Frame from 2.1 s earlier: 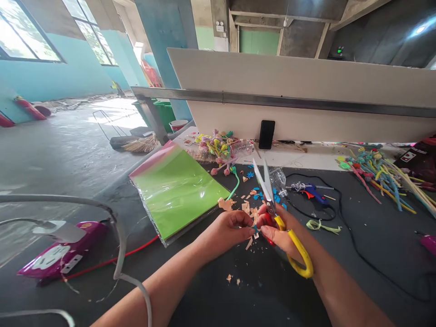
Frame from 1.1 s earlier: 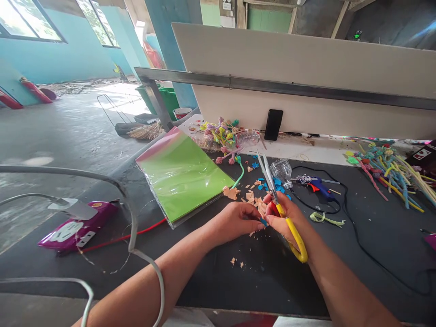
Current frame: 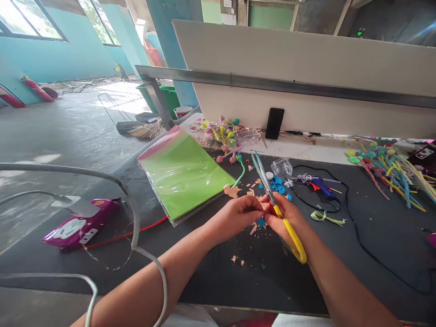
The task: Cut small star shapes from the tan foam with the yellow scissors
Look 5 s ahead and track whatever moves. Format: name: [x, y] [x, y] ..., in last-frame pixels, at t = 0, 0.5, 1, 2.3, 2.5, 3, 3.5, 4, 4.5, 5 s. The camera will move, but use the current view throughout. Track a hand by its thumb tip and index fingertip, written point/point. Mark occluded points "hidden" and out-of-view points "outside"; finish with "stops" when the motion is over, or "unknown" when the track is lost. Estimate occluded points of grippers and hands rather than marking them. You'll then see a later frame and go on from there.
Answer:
scissors with yellow and red handles: [274, 203] [271, 206] [276, 201] [282, 197] [285, 197] [289, 195] [285, 195] [264, 216] stops
blue foam star: [261, 222] [260, 218] hidden hidden hidden hidden hidden [225, 221] stops
tan foam star: [264, 208] [262, 207] hidden [262, 210] [263, 210] [265, 206] [257, 200] [237, 182] [237, 185] [238, 186]
left hand: [263, 218]/[262, 215] [262, 216]/[259, 214] [239, 211]/[242, 212] [264, 209]/[259, 212] [261, 203]/[262, 208] [261, 203]/[263, 210] [255, 196]/[251, 203] [236, 181]/[233, 187] [237, 183]/[234, 188] [238, 186]/[235, 191]
right hand: [262, 215]/[262, 204] [263, 221]/[260, 201] [267, 218]/[266, 199] [263, 212]/[267, 198] [264, 211]/[270, 197] [267, 209]/[274, 196] [269, 205]/[270, 200] [260, 219]/[255, 221] stops

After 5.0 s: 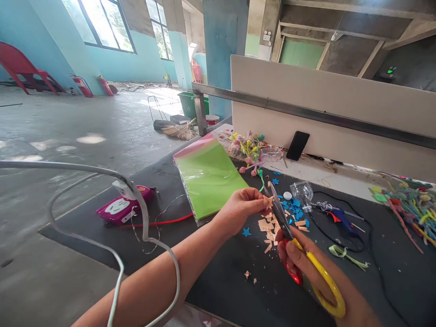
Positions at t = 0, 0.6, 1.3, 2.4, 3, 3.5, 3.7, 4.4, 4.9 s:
tan foam star: [269, 202] [269, 202] [267, 205] [265, 203] [268, 203] [270, 206] [272, 206] [270, 209] [270, 211]
right hand: [286, 238]/[279, 241] [284, 243]/[278, 244] [281, 245]/[274, 244] [278, 242]/[273, 243] [280, 240]/[273, 239] [277, 244]/[277, 234] [279, 241]/[280, 230] [284, 240]/[285, 231] [284, 240]/[284, 226]

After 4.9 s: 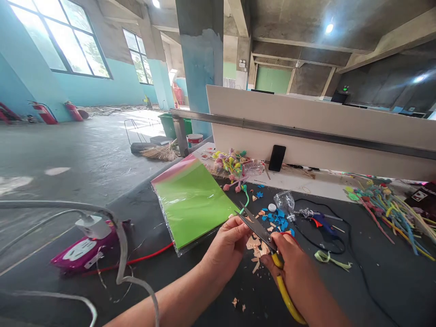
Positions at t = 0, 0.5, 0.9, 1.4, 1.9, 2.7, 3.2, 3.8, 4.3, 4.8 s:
scissors with yellow and red handles: [272, 252] [279, 247] [288, 233] [287, 234] [286, 229] [281, 230] [281, 230] [294, 222] [284, 226] [292, 223]
tan foam star: [250, 227] [254, 222] [266, 237] [268, 241] [265, 240] [266, 243] [265, 241] [238, 206] [247, 221] [252, 234]
left hand: [251, 225]/[250, 223] [252, 224]/[250, 229] [270, 244]/[264, 247] [267, 239]/[268, 250] [265, 238]/[260, 243] [269, 245]/[264, 248] [270, 246]/[264, 250] [239, 206]/[239, 210] [251, 223]/[248, 226] [254, 236]/[250, 237]
right hand: [267, 255]/[267, 241] [266, 249]/[269, 244] [269, 246]/[274, 234] [269, 247]/[274, 236] [270, 241]/[274, 231] [267, 246]/[272, 234] [264, 247]/[270, 233] [280, 231]/[283, 224] [274, 236]/[275, 232] [280, 234]/[282, 229]

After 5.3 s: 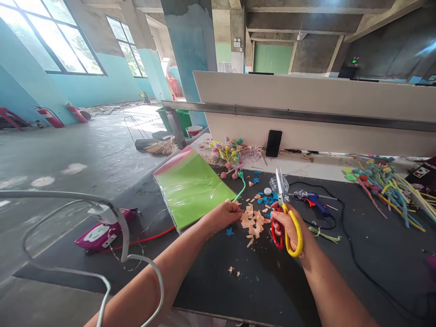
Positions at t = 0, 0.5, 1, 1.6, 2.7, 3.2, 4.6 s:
scissors with yellow and red handles: [283, 202] [279, 203] [270, 210] [270, 213] [271, 211] [270, 212] [266, 215]
tan foam star: [244, 215] [246, 217] [256, 221] [256, 225] [256, 224] [255, 224] [254, 229]
left hand: [246, 215]/[240, 221] [246, 217]/[242, 222] [255, 222]/[250, 230] [255, 229]/[252, 233] [255, 227]/[250, 233] [255, 226]/[250, 232] [255, 223]/[252, 228]
right hand: [271, 212]/[274, 209] [269, 215]/[271, 209] [255, 225]/[261, 214] [257, 227]/[260, 216] [256, 226]/[260, 214] [257, 226]/[261, 214] [254, 232]/[256, 218]

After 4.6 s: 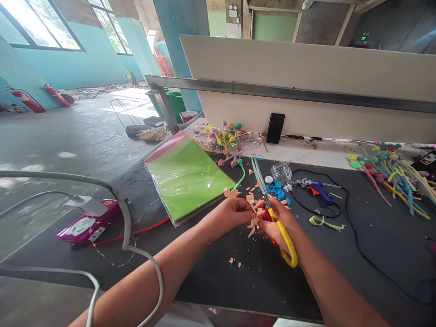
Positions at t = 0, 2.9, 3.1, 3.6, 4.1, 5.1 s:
scissors with yellow and red handles: [269, 205] [304, 203] [298, 195] [297, 192] [306, 190] [296, 193]
tan foam star: [255, 220] [228, 222] [225, 218] [230, 222] stops
left hand: [257, 215]/[253, 219] [224, 221]/[226, 223] [223, 217]/[224, 220] [227, 219]/[228, 221] [224, 216]/[229, 214] [228, 222]/[230, 221]
right hand: [256, 223]/[259, 208] [283, 224]/[284, 212] [280, 211]/[281, 202] [281, 203]/[281, 196] [289, 199]/[290, 192] [280, 201]/[283, 195]

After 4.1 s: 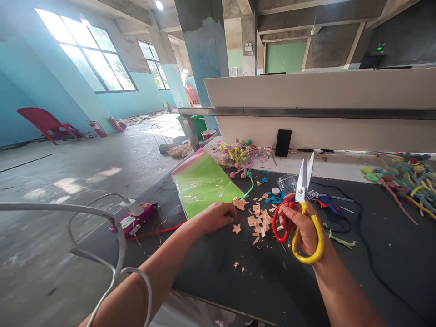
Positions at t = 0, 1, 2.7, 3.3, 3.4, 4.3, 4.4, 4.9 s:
scissors with yellow and red handles: [301, 199] [294, 202] [280, 209] stops
tan foam star: [236, 229] [238, 228] [263, 214] [262, 216] stops
left hand: [231, 221]/[236, 221] [235, 228]/[237, 227] [266, 220]/[257, 221] [259, 226]/[258, 222] [260, 225]/[257, 223] [259, 219]/[257, 225] [258, 218]/[256, 224] [257, 216]/[255, 222]
right hand: [285, 207]/[287, 201] [278, 209]/[282, 204] [262, 219]/[271, 211] stops

